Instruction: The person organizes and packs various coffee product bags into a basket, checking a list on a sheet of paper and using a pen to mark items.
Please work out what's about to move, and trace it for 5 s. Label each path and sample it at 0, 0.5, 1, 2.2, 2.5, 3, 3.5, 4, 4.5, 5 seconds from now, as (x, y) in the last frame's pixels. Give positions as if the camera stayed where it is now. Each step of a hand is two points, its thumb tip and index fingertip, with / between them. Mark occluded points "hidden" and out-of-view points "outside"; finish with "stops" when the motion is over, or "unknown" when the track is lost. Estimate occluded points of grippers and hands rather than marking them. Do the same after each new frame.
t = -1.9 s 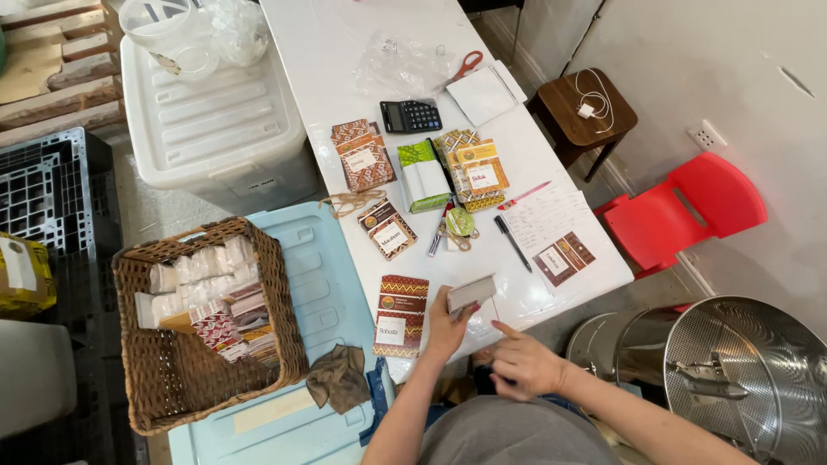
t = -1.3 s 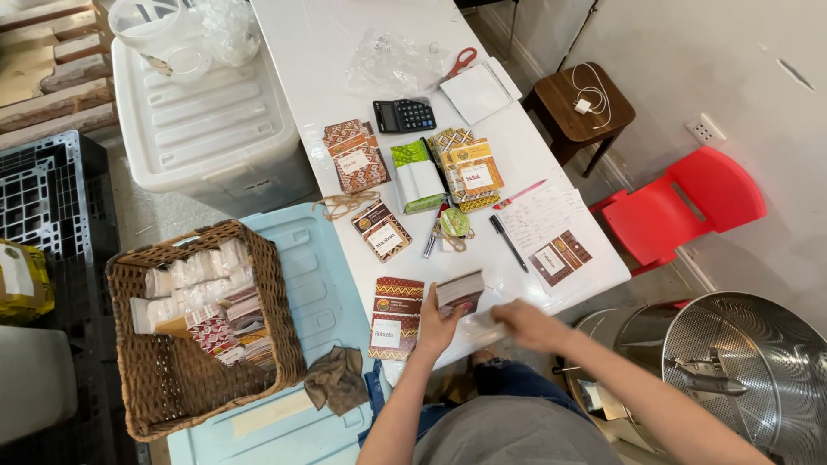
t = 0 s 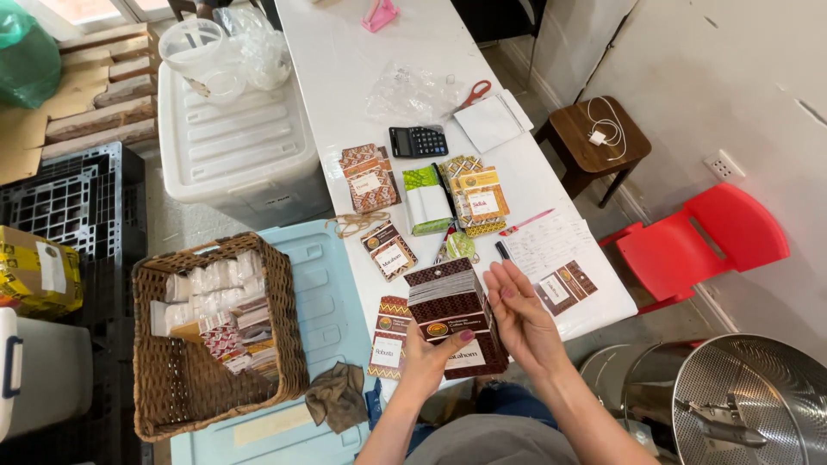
stack of dark brown coffee bags: (455, 320) (456, 327) (454, 355) (443, 393) (444, 397) (445, 400) (451, 406) (459, 408) (460, 406) (444, 385)
left hand: (468, 330)/(437, 312) (462, 339)/(453, 317) (463, 366)/(457, 339) (457, 403)/(444, 375) (457, 410)/(446, 386) (457, 413)/(444, 390) (461, 423)/(453, 390) (467, 426)/(458, 393) (470, 424)/(465, 387) (457, 398)/(447, 366)
right hand: (505, 294)/(504, 265) (489, 295)/(476, 276) (475, 336)/(468, 309) (463, 366)/(458, 337) (467, 359)/(458, 337) (462, 371)/(458, 344) (475, 381)/(466, 348) (478, 384)/(469, 357) (471, 382)/(464, 365) (460, 365)/(444, 341)

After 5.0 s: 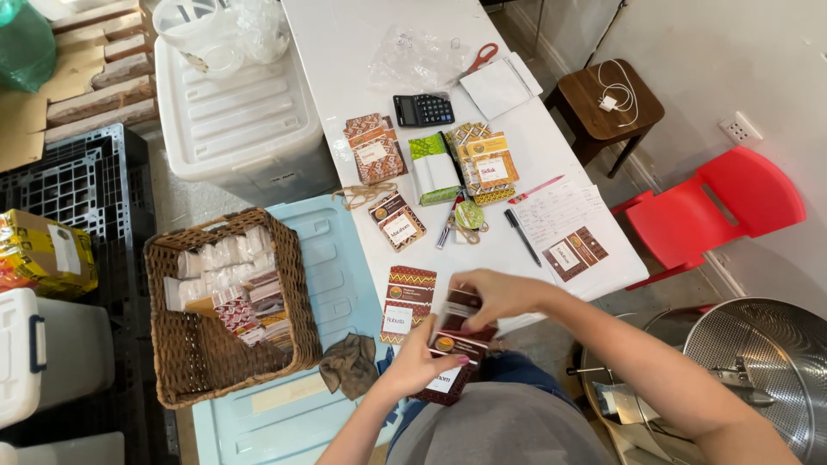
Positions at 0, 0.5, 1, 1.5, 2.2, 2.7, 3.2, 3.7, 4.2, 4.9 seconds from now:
stack of dark brown coffee bags: (455, 346) (442, 327) (436, 337) (434, 320) (481, 297) (481, 306) (483, 312) (483, 310) (486, 297) (482, 292)
thin rubber band: hidden (438, 296) (436, 306) (439, 318) hidden hidden hidden hidden hidden hidden
left hand: (469, 358)/(458, 329) (459, 326)/(441, 285) (453, 336)/(433, 295) (448, 311)/(418, 282) (467, 305)/(459, 280) (461, 313)/(462, 292) (471, 318)/(466, 299) (475, 317)/(468, 295) (488, 312)/(460, 286) (483, 299)/(465, 285)
right hand: (471, 327)/(454, 305) (457, 285)/(452, 285) (464, 291)/(460, 296) (483, 332)/(463, 327) (496, 302)/(485, 284) (485, 311)/(483, 291) (492, 315)/(484, 300) (489, 317)/(478, 298) (486, 307)/(478, 285) (490, 292)/(476, 285)

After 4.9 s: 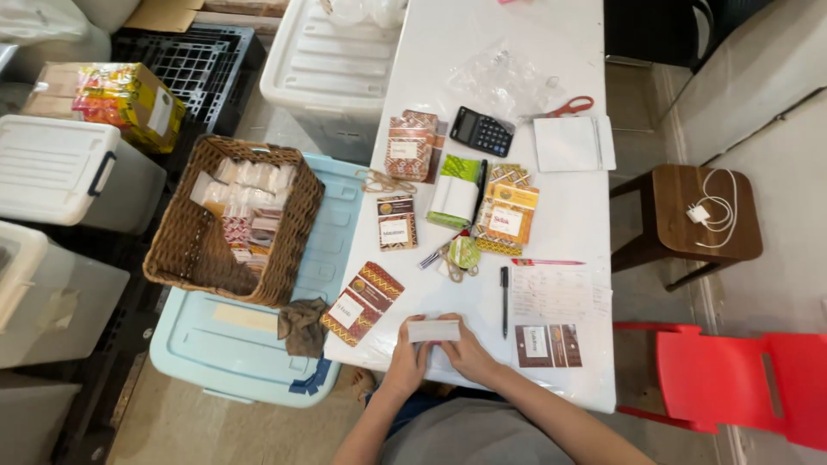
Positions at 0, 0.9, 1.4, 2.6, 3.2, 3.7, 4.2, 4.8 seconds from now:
stack of dark brown coffee bags: (433, 332) (430, 315) (431, 328) (294, 257) (233, 258) (187, 228) (198, 222) (203, 220)
left hand: (429, 340)/(421, 317) (431, 337)/(420, 309) (430, 344)/(423, 325) (280, 266)/(294, 266) (237, 281)/(226, 255) (202, 248)/(185, 224) (216, 249)/(207, 245) (218, 260)/(220, 259)
right hand: (441, 336)/(433, 322) (442, 327)/(442, 314) (441, 328)/(434, 322) (299, 298)/(303, 261) (227, 267)/(244, 235) (186, 234)/(175, 210) (200, 228)/(207, 209) (221, 221)/(225, 208)

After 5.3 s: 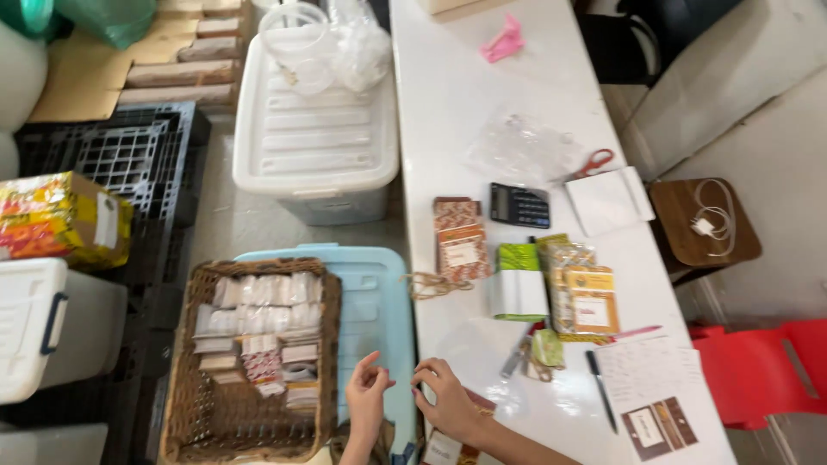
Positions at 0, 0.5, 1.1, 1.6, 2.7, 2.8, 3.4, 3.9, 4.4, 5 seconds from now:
stack of green coffee bags: (519, 280) (519, 280) (519, 280) (516, 281) (515, 285) (518, 285) (523, 281) (520, 335) (523, 345) (663, 412)
white paper sleeve: (519, 292) (519, 292) (519, 292) (511, 297) (518, 298) (521, 299) (526, 304) (525, 364) (516, 381) (456, 362)
left hand: (385, 370)/(379, 355) (448, 271)/(433, 277) (516, 303)/(484, 305) (530, 317)/(486, 296) (532, 313)/(494, 297) (539, 306)/(498, 296) (528, 315)/(511, 294) (518, 369)/(505, 320) (518, 401)/(495, 353) (423, 364)/(420, 360)
right hand: (416, 390)/(413, 385) (510, 287)/(507, 291) (523, 251)/(512, 240) (520, 310)/(512, 267) (534, 319)/(532, 292) (534, 320)/(532, 293) (539, 319)/(543, 299) (516, 341)/(520, 302) (530, 326)/(527, 319) (690, 398)/(673, 385)

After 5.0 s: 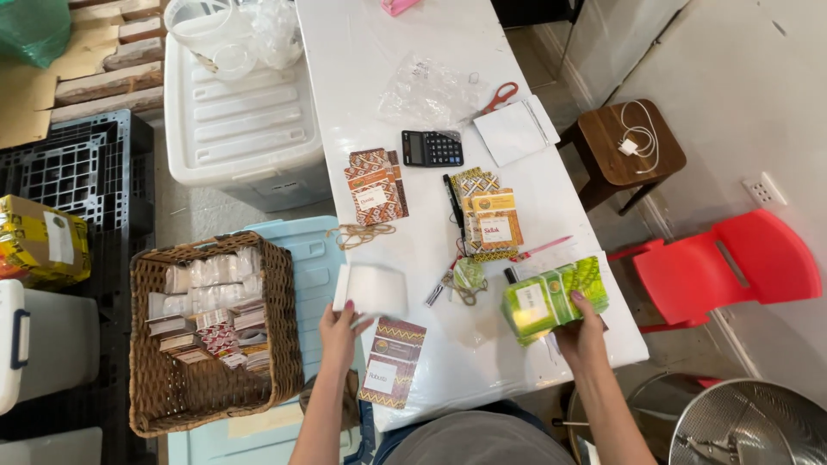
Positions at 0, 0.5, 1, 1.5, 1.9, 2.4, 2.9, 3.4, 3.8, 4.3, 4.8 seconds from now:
stack of green coffee bags: (556, 300) (490, 348) (436, 371) outside outside outside outside outside outside (330, 428) (427, 362)
white paper sleeve: (371, 289) (431, 239) stops
crumpled brown cloth: (329, 400) (329, 400) (329, 400) (329, 400) (334, 397) (339, 392) (340, 391) (302, 392) (361, 274) (387, 272) (387, 272)
left hand: (350, 301)/(350, 299) (401, 280)/(367, 276) (406, 367)/(419, 359) outside/(306, 458) outside outside outside outside outside (357, 452)/(313, 418) (456, 382)/(404, 351)
right hand: (572, 281)/(568, 278) (491, 332)/(498, 320) (420, 362)/(420, 331) (319, 463)/(311, 413) outside (337, 412)/(337, 394) (339, 408)/(346, 401) (307, 402)/(307, 400) (372, 282)/(370, 274) (396, 314)/(391, 314) (449, 364)/(458, 349)

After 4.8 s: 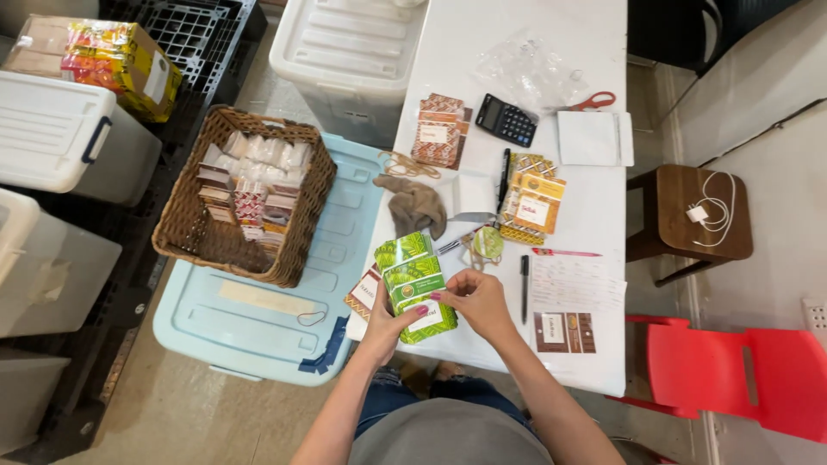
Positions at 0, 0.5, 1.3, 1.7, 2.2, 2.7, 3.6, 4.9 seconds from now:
stack of green coffee bags: (415, 287) (426, 268) (403, 272) (416, 286) (403, 285) (391, 286) (411, 292) (411, 326)
green labelled coffee bag: (424, 297) (445, 282) (463, 305) (464, 294) stops
green labelled coffee bag: hidden hidden (406, 286) (423, 302) (447, 295) (462, 310) stops
left hand: (433, 309)/(400, 269) (429, 287)/(418, 249) (397, 285)/(394, 258) (418, 303)/(412, 269) (402, 298)/(390, 265) (389, 294)/(380, 269) (416, 303)/(401, 271) (412, 335)/(404, 302)
right hand: (433, 296)/(447, 290) (453, 280)/(458, 282) (481, 299)/(481, 299) (442, 297)/(450, 297) (454, 299)/(450, 302) (473, 309)/(485, 295) (420, 305)/(437, 299) (421, 346)/(430, 312)

